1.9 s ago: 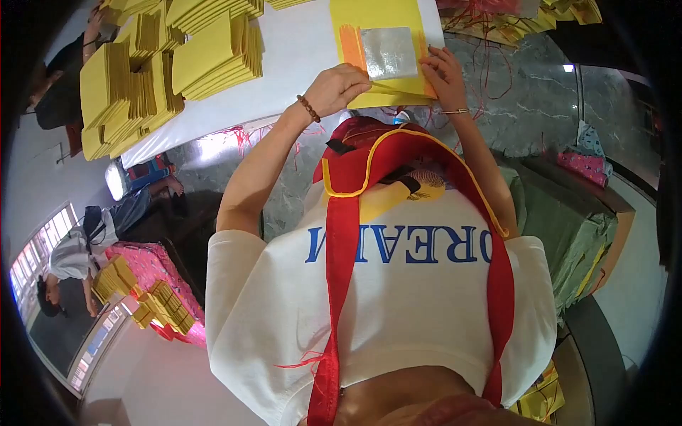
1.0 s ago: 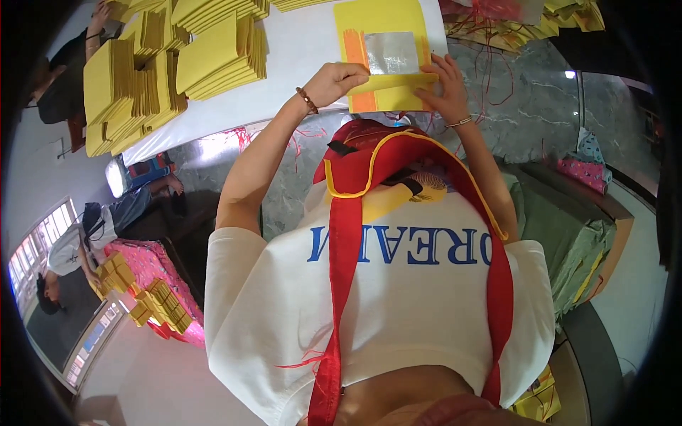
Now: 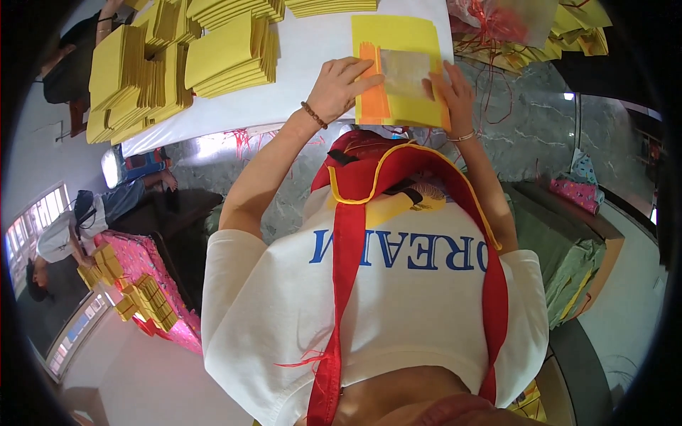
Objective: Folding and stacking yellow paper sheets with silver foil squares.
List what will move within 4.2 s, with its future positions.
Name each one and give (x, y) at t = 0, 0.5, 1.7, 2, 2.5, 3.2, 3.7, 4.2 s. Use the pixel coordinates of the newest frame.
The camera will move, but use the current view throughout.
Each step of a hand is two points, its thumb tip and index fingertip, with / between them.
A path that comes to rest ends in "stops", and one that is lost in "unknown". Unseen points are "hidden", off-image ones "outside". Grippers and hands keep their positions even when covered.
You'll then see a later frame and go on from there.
yellow paper sheet with silver foil: (399, 69) (395, 59) (394, 56) (395, 54) (395, 54) (303, 5) (226, 53) (227, 55)
left hand: (351, 88)/(379, 76) (361, 86)/(358, 86) (408, 91)/(410, 65) (407, 93)/(410, 66) (411, 101)/(411, 67) (283, 38)/(312, 2) (223, 69)/(234, 41) (232, 86)/(239, 51)
right hand: (433, 92)/(434, 76) (424, 103)/(425, 91) (421, 86)/(429, 68) (411, 82)/(421, 57) unknown

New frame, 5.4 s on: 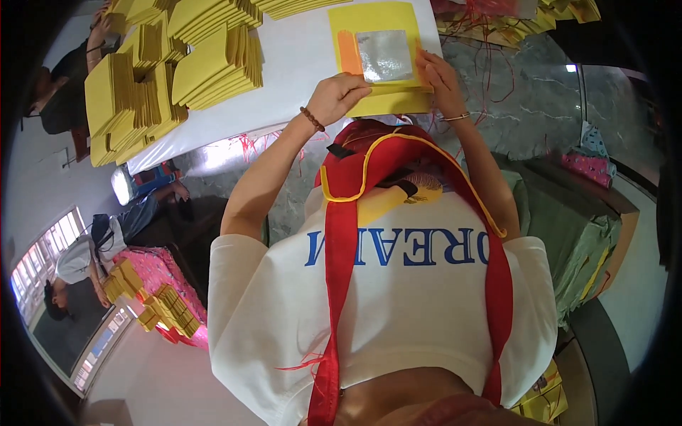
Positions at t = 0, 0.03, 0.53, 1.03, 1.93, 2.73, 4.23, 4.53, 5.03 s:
left hand: (367, 94)/(366, 90) (365, 92)/(365, 88) (364, 90)/(364, 91) (364, 82)/(363, 84) (373, 104)/(379, 85) (378, 115)/(387, 96) (378, 118)/(386, 96) (376, 112)/(384, 93) (366, 83)/(366, 76)
right hand: (428, 68)/(419, 60) (428, 67)/(419, 60) (426, 67)/(416, 61) (430, 71)/(421, 59) (419, 88)/(414, 68) (423, 79)/(417, 69) (426, 74)/(420, 65) (426, 73)/(420, 65) (422, 80)/(419, 64)

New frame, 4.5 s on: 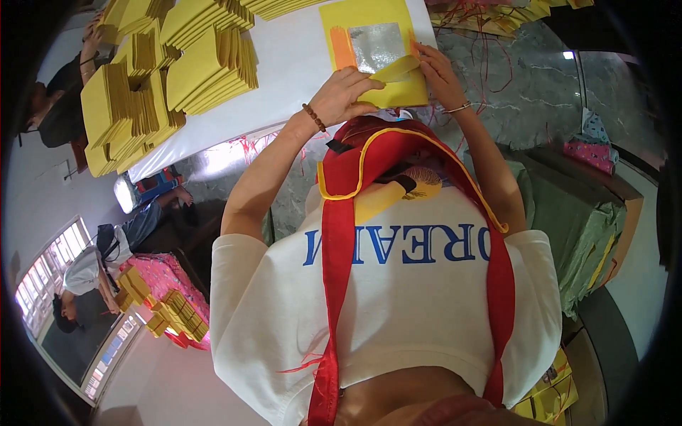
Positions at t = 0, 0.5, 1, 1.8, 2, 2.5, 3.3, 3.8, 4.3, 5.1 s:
yellow paper sheet with silver foil: (373, 46) (372, 43) (373, 43) (371, 44) (372, 45) (369, 44) (369, 44) (370, 46) (369, 43) (346, 25)
left hand: (373, 108)/(380, 88) (361, 79)/(361, 72) (339, 77)/(352, 58) (342, 87)/(346, 76) (344, 76)/(338, 72) (345, 76)/(322, 48) (363, 61)/(350, 30) (393, 76)/(391, 49) (394, 85)/(389, 50) (344, 44)/(352, 17)
right hand: (421, 65)/(414, 58) (417, 72)/(413, 56) (414, 68)/(412, 49) (412, 86)/(407, 70) (409, 74)/(415, 50) (413, 62)/(418, 41) (409, 59)/(408, 51) (399, 84)/(403, 59) (392, 60)/(394, 36) (418, 66)/(430, 39)

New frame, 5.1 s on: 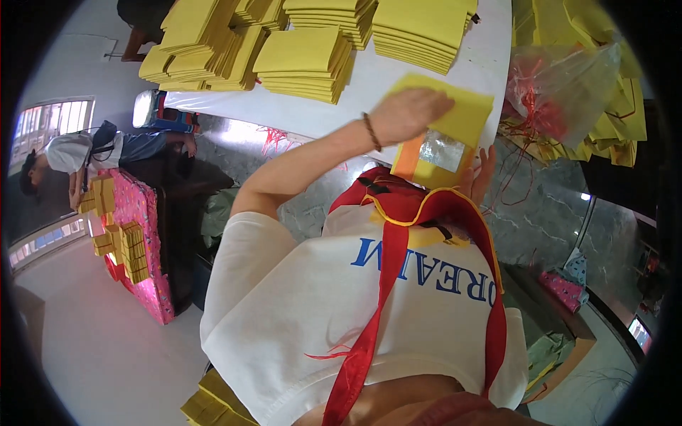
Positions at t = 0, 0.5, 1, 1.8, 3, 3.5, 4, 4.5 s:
yellow paper sheet with silver foil: (442, 106) (300, 50) (304, 54) (288, 48) stops
yellow paper sheet with silver foil: (435, 152) (438, 133) (440, 136) (449, 136) (451, 127) stops
left hand: (430, 119)/(450, 103) (289, 70)/(305, 46) (285, 85)/(309, 54) (401, 141)/(429, 126) (419, 125)/(412, 124) (422, 111)/(411, 113) (420, 107)/(411, 99) (444, 127)/(449, 107)
right hand: (469, 165)/(489, 148) (453, 166)/(457, 153) (455, 163)/(466, 149) (467, 155)/(469, 147) (462, 162)/(464, 148) (467, 147)/(480, 138) (461, 143)/(470, 132) (460, 142)/(470, 131)

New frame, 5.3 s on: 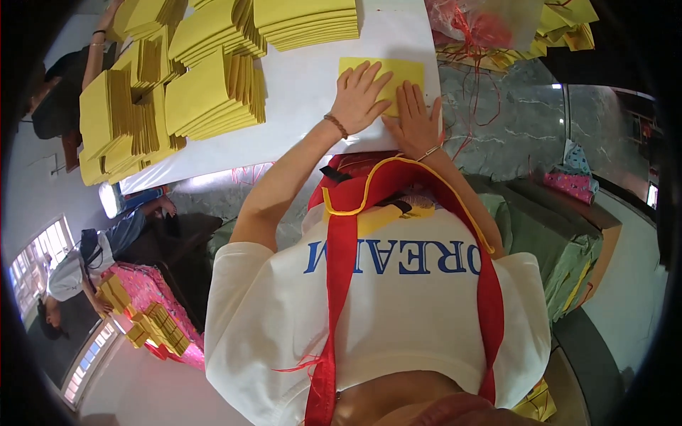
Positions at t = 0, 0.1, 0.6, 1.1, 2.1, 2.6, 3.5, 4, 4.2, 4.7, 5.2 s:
yellow paper sheet with silver foil: (382, 86) (382, 87) (382, 84) (381, 84) (322, 89) (225, 96) (209, 86) (209, 88) (220, 84) (220, 91) (224, 101)
stack of folded yellow papers: (214, 94) (214, 94) (214, 94) (214, 94) (214, 94) (214, 94) (214, 94) (219, 99) (226, 96) (224, 101) (227, 107)
red plastic string: hidden hidden (438, 138) (439, 118) (398, 106) (387, 110) (412, 104) stops
left hand: (390, 104)/(390, 76) (388, 112)/(393, 85) (386, 115)/(397, 89) (383, 95)/(398, 82) (306, 107)/(305, 100) (205, 123)/(205, 93) (205, 107)/(211, 82) (181, 105)/(169, 102) (191, 100)/(178, 95) (199, 107)/(207, 109) (205, 121)/(214, 112)
right hand: (386, 118)/(401, 89) (385, 118)/(402, 89) (462, 119)/(465, 109) (434, 131)/(437, 116) (331, 147)/(334, 148) (337, 145)/(335, 142) (268, 68)/(279, 64) (234, 82)/(252, 60) (232, 76)/(250, 59) (233, 92)/(246, 64) (244, 97)/(244, 70)

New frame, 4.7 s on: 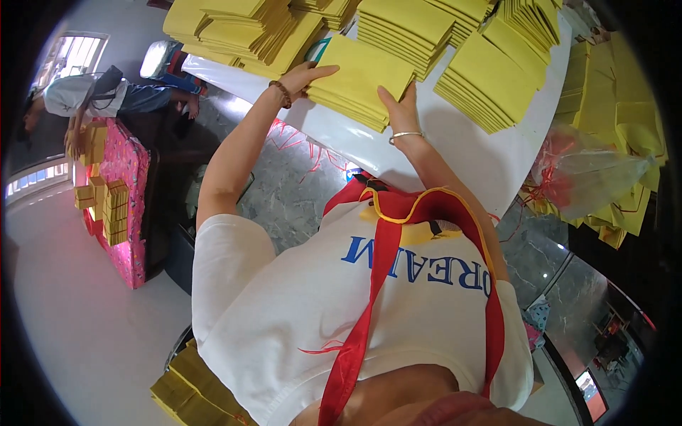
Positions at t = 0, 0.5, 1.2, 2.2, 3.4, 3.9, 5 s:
stack of folded yellow papers: (359, 83) (358, 90) (390, 112) (439, 100) (410, 112) (408, 112) (404, 113)
left hand: (335, 67)/(331, 72) (333, 84)/(339, 81) (360, 133)/(359, 76) (368, 71)/(383, 42) (379, 87)/(369, 70) (385, 90)/(365, 77) (386, 93)/(356, 85)
right hand: (379, 87)/(399, 73) (382, 99)/(395, 76) (402, 143)/(445, 100) (462, 123)/(438, 105) unknown

